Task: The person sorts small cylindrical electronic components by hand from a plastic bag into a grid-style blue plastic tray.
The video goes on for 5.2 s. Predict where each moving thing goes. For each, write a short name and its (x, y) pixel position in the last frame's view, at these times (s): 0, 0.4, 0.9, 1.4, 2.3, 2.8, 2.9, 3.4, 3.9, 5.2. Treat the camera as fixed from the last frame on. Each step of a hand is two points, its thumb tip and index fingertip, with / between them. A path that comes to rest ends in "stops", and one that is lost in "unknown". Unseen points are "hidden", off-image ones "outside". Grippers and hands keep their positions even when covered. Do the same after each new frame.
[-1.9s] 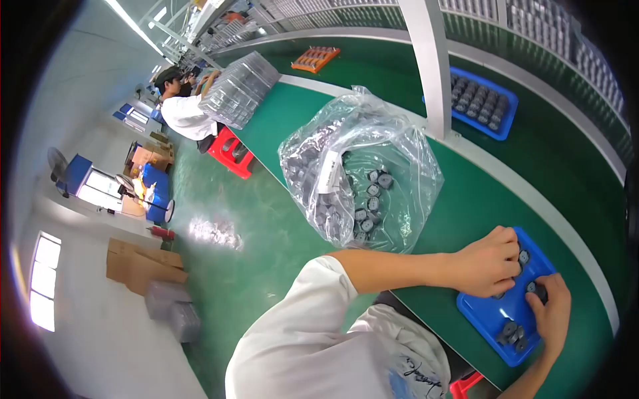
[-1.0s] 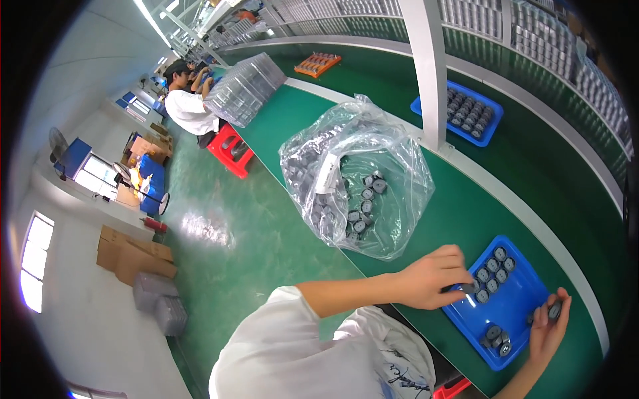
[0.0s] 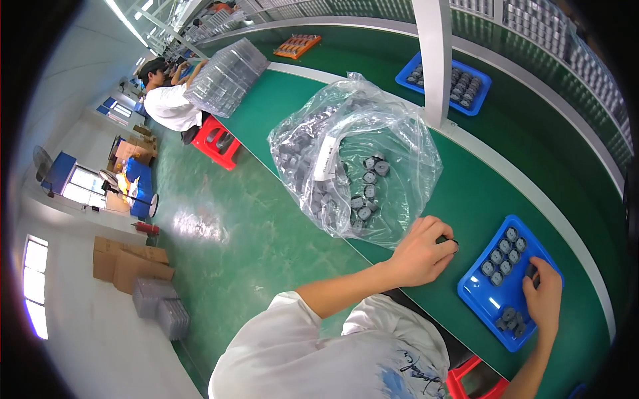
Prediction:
small grey cylindrical component: (452, 242) (444, 238) (442, 238) (473, 280) (481, 285) (480, 288) (481, 288) (482, 283) stops
small grey cylindrical component: (533, 272) (533, 277) (533, 273) (497, 296) (490, 290) (497, 300) (497, 300) (492, 301) (490, 290) (491, 290)
left hand: (447, 257)/(454, 248) (450, 256)/(456, 249) (448, 255)/(453, 249) (457, 287)/(465, 283) (468, 283)/(473, 280) (470, 290)/(473, 285) (470, 289)/(473, 284) (477, 285)/(473, 280) (475, 283)/(472, 280) (475, 273)/(482, 269)
right hand: (528, 279)/(534, 259) (532, 279)/(534, 267) (532, 276)/(537, 277) (497, 308)/(499, 305) (486, 303)/(489, 301) (496, 301)/(498, 295) (496, 303)/(498, 295) (495, 300)/(503, 302) (495, 292)/(498, 300) (514, 282)/(516, 286)

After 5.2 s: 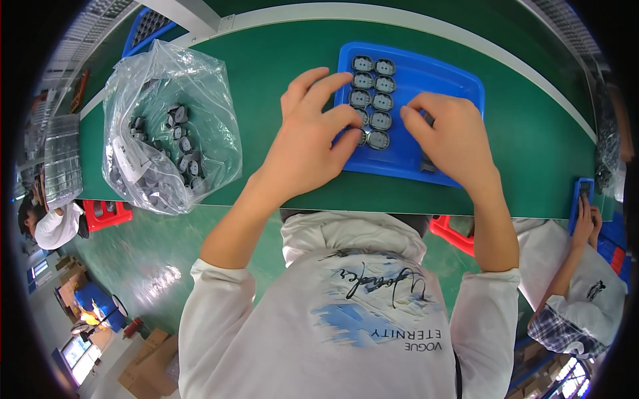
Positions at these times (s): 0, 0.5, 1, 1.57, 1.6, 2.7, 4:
small grey cylindrical component: hidden (474, 83) (474, 56) (509, 70) (511, 70) (511, 62) (501, 70)
left hand: (349, 134)/(353, 124) (356, 109)/(360, 75) (342, 131)/(351, 81) (351, 150)/(363, 96) (351, 147)/(362, 96) (343, 135)/(344, 114) (422, 247)/(441, 230)
right hand: (408, 113)/(416, 116) (469, 71)/(452, 63) (475, 61)/(460, 44) (508, 72)/(504, 61) (508, 72)/(504, 60) (506, 64)/(502, 54) (487, 66)/(485, 59)

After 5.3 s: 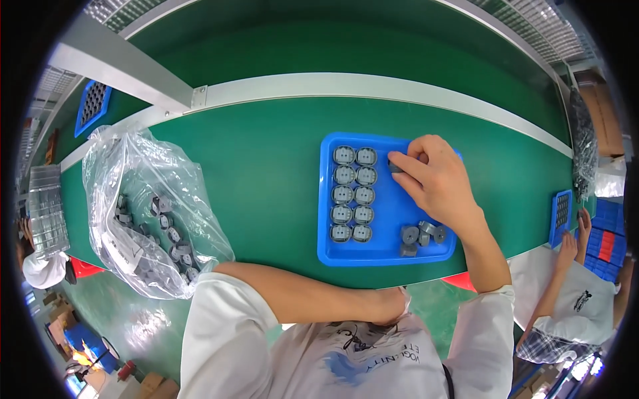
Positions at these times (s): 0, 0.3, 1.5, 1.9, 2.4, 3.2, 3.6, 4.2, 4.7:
small grey cylindrical component: (396, 166) (388, 160) (384, 155) stops
small grey cylindrical component: hidden hidden (434, 184) (417, 193) (403, 187) (381, 175) (378, 175) (388, 174) (388, 174)
small grey cylindrical component: hidden hidden hidden hidden hidden hidden hidden (401, 218) (380, 193)
left hand: (388, 310)/(382, 306) (384, 315)/(383, 308) (372, 305)/(371, 301) (369, 305)/(369, 302) (374, 307)/(376, 303) (371, 308)/(374, 304) (372, 309)/(374, 305) (367, 306)/(371, 295) (371, 305)/(374, 295)
right hand: (398, 174)/(391, 154) (396, 172)/(394, 156) (430, 191)/(435, 176) (412, 201)/(419, 179) (407, 198)/(415, 185) (388, 186)/(399, 176) (390, 185)/(397, 170) (408, 227)/(410, 215) (387, 201)/(392, 194)

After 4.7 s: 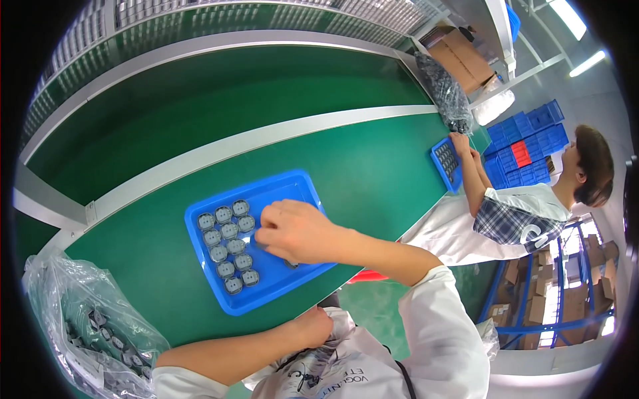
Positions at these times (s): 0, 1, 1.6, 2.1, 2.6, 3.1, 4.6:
small grey cylindrical component: (260, 242) (261, 239) (259, 240) (251, 246) (249, 234) stops
small grey cylindrical component: hidden hidden hidden hidden (296, 262) (275, 232) (267, 234)
left hand: (320, 338)/(318, 329) (326, 341)/(321, 327) (329, 336)/(329, 334) (326, 336)/(327, 333) (335, 329)/(335, 318) (321, 337)/(318, 325) (334, 329)/(334, 327)
right hand: (269, 246)/(270, 239) (273, 247)/(272, 243) (283, 242)/(280, 238) (278, 245)/(272, 239) (302, 268)/(285, 256) (274, 237)/(282, 232) (333, 235)/(316, 214)

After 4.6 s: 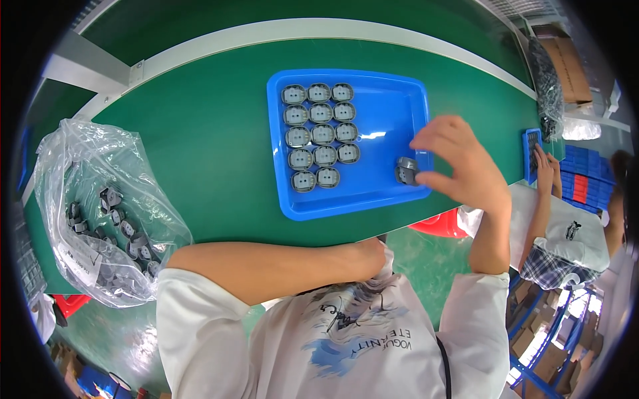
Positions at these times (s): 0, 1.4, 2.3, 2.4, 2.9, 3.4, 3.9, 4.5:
small grey cylindrical component: hidden (393, 125) (373, 122) (378, 122) (397, 124) (372, 152) (365, 163) (364, 160)
left hand: (360, 267)/(361, 265) (361, 267)/(356, 265) (378, 274)/(383, 266) (378, 262)/(377, 256) (375, 244)/(375, 237) (369, 265)/(369, 261) (365, 259)/(367, 256) (364, 256)/(365, 254)
right hand: (424, 174)/(419, 144) (408, 137)/(398, 111) (388, 137)/(385, 115) (405, 139)/(404, 121) (404, 135)/(403, 127) (388, 165)/(389, 161) (385, 173)/(381, 169) (400, 116)/(396, 100)

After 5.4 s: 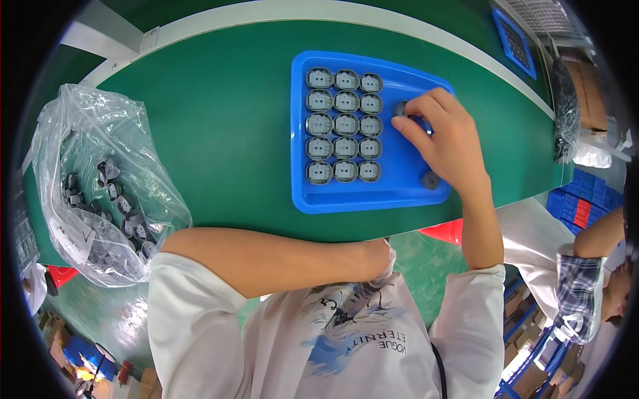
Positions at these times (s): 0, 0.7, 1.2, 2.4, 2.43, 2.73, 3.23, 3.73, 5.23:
small grey cylindrical component: (401, 110) (394, 92) (390, 87) stops
small grey cylindrical component: (430, 181) (430, 181) (430, 181) hidden hidden hidden (440, 116) (432, 95) hidden
left hand: (361, 259)/(360, 259) (359, 264)/(360, 264) (359, 262)/(357, 262) (358, 266)/(356, 260) (364, 264)/(361, 261) (356, 264)/(357, 258) (355, 263)/(354, 259) (367, 264)/(362, 264) (375, 285)/(392, 262)
right hand: (408, 121)/(411, 110) (402, 107)/(402, 96) (398, 102)/(395, 91) (419, 127)/(417, 112) (424, 125)/(421, 110) (424, 107)/(417, 94) (437, 129)/(434, 110) (434, 105)/(433, 86) (413, 85)/(411, 74)

